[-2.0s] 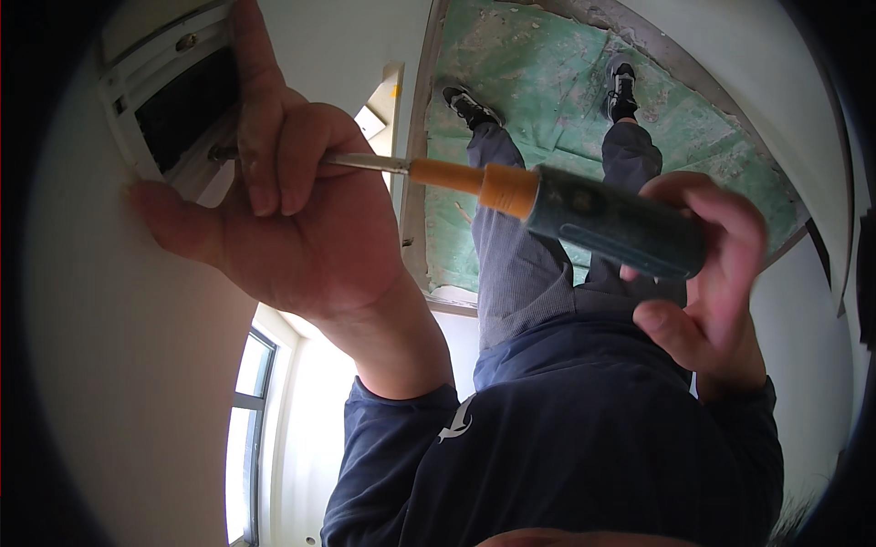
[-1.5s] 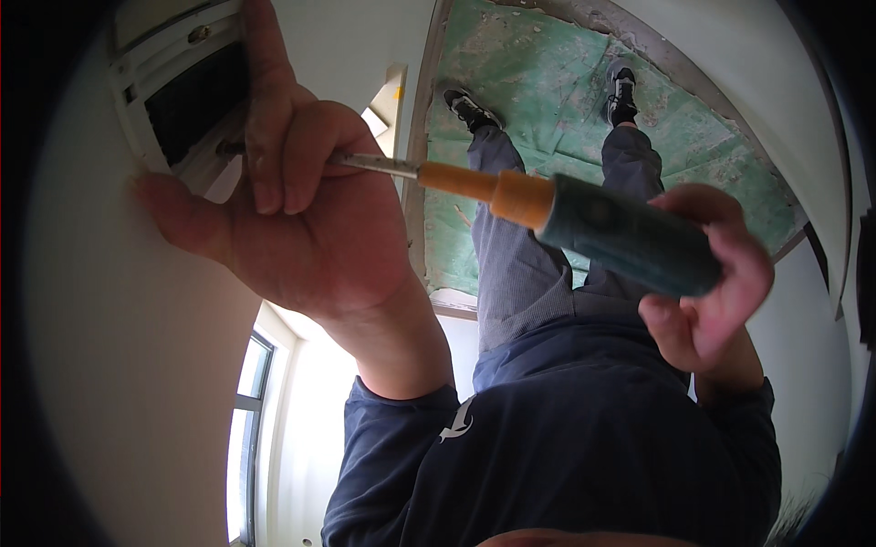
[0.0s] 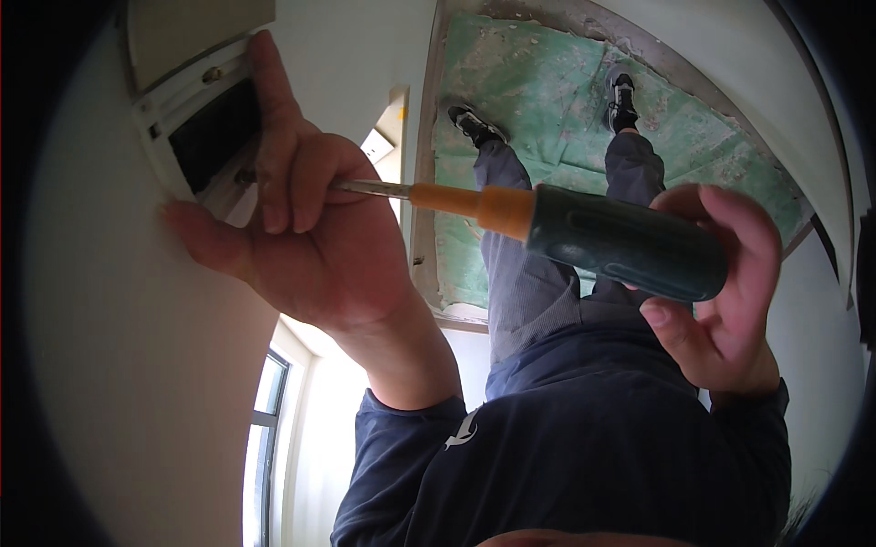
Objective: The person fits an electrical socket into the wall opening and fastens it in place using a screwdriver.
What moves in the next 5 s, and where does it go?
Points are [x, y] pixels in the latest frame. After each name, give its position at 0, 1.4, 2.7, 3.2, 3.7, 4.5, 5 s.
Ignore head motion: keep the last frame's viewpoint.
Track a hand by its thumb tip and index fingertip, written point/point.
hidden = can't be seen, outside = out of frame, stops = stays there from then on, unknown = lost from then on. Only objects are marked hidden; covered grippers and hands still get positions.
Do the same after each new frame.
screwdriver with green and orange handle: [530, 216] [525, 241] [526, 208] [528, 213] [525, 199] [523, 213] [520, 221]
left hand: [172, 243]/[222, 71] [166, 245]/[239, 62] [166, 243]/[228, 59] [163, 246]/[267, 58] [157, 221]/[250, 58] [153, 237]/[241, 62] [154, 234]/[247, 61]
right hand: [643, 335]/[676, 199] [639, 343]/[665, 353] [632, 321]/[667, 190] [656, 321]/[668, 175] [642, 330]/[625, 195] [657, 364]/[649, 220] [643, 337]/[645, 180]

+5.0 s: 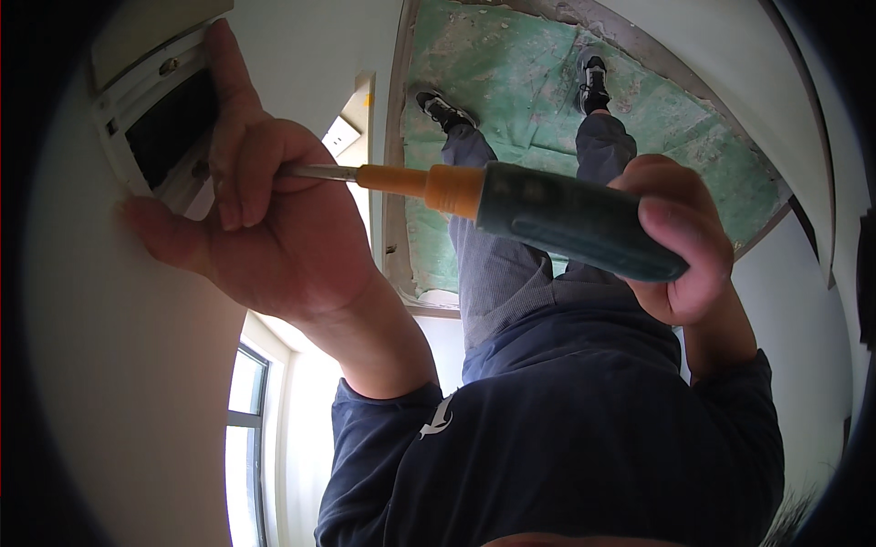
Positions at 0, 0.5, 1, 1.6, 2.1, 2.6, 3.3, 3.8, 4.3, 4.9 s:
screwdriver with green and orange handle: [482, 194] [483, 172] [481, 156] [472, 212] [454, 208] [438, 171] [457, 174] [449, 170] [463, 145] [458, 168]
left hand: [117, 235]/[208, 52] [120, 238]/[212, 50] [121, 242]/[197, 52] [116, 236]/[197, 58] [125, 239]/[205, 67] [149, 201]/[218, 62] [128, 217]/[183, 65] [127, 224]/[195, 61] [123, 225]/[183, 62] [121, 232]/[192, 56]
right hand: [621, 313]/[616, 151] [597, 306]/[614, 158] [653, 302]/[640, 138] [679, 338]/[620, 174] [583, 332]/[615, 200] [560, 253]/[586, 162] [570, 277]/[610, 164] [580, 265]/[611, 161] [612, 280]/[619, 144] [574, 258]/[619, 146]

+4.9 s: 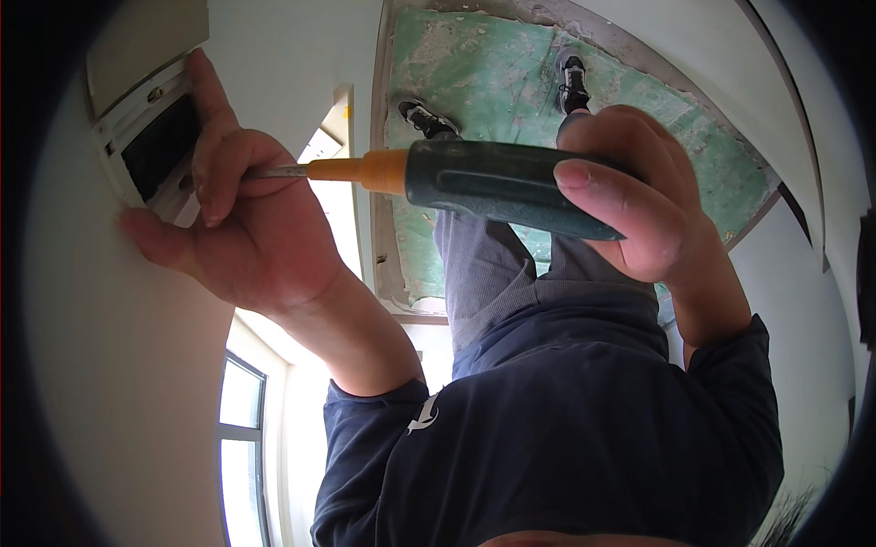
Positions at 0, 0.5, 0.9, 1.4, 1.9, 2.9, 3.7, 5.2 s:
screwdriver with green and orange handle: [408, 172] [414, 174] [411, 163] [420, 175] [412, 203] [411, 190] [477, 78] [488, 71]
left hand: [117, 244]/[175, 82] [123, 250]/[164, 82] [130, 250]/[157, 84] [132, 241]/[174, 88] [138, 244]/[158, 94] [122, 254]/[165, 91] [170, 129]/[178, 63] [178, 129]/[189, 65]
right hand: [534, 251]/[561, 136] [519, 233]/[539, 130] [509, 210]/[533, 126] [506, 212]/[521, 159] [501, 238]/[509, 191] [514, 259]/[519, 194] [536, 142]/[569, 79] [571, 139]/[560, 60]

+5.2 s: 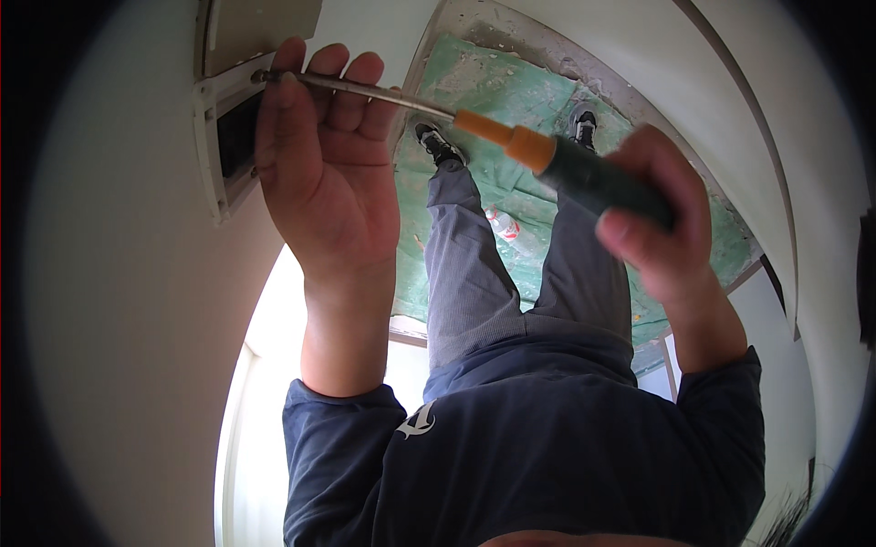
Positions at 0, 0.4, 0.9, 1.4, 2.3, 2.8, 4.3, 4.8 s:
screwdriver with green and orange handle: [550, 156] [542, 154] [543, 155] [545, 133] [528, 141] [522, 154] [520, 148] [531, 130]
left hand: [263, 108]/[288, 50] [266, 103]/[284, 55] [263, 96]/[285, 45] [268, 88]/[291, 42] [355, 86]/[403, 39] [382, 86]/[450, 34] [360, 103]/[418, 32] [409, 101]/[476, 30]
right hand: [591, 215]/[596, 149] [582, 223]/[627, 167] [613, 238]/[638, 166] [642, 230]/[643, 161] [632, 209]/[598, 162] [636, 195]/[574, 175] [575, 222]/[609, 167] [632, 219]/[605, 145]

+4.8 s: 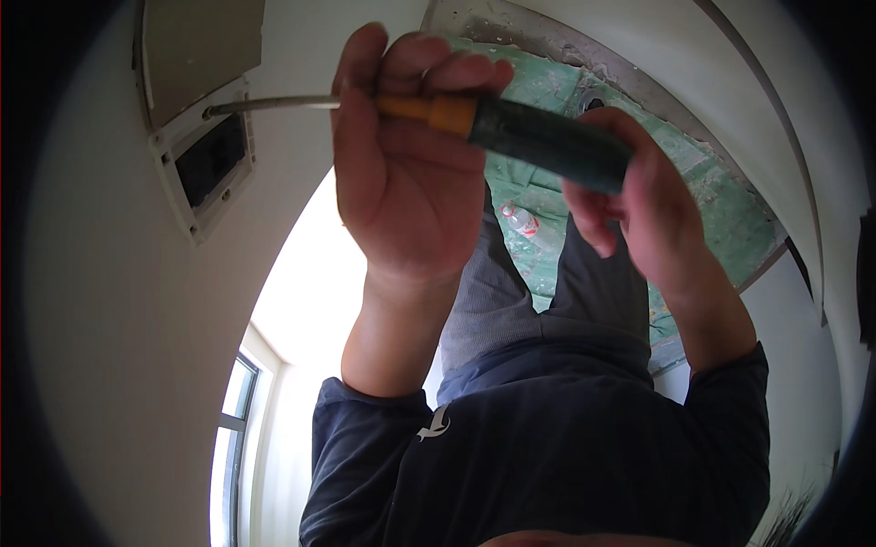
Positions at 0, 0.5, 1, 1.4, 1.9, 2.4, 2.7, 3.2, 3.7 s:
screwdriver with green and orange handle: [474, 119] [463, 142] [476, 142] [462, 158] [461, 135] [459, 143] [455, 150] [448, 160] [443, 168]
left hand: [334, 114]/[376, 27] [300, 128]/[322, 51] [270, 107]/[270, 47] [296, 112]/[315, 42] [317, 128]/[339, 54] [287, 138]/[299, 60] [321, 129]/[351, 61] [331, 147]/[380, 68] [295, 153]/[321, 99]
right hand: [615, 207]/[582, 125] [557, 243]/[589, 135] [642, 187]/[579, 127] [586, 240]/[564, 158] [612, 160]/[547, 170] [589, 216]/[549, 165] [602, 184]/[540, 187] [552, 246]/[534, 179] [532, 218]/[546, 170]

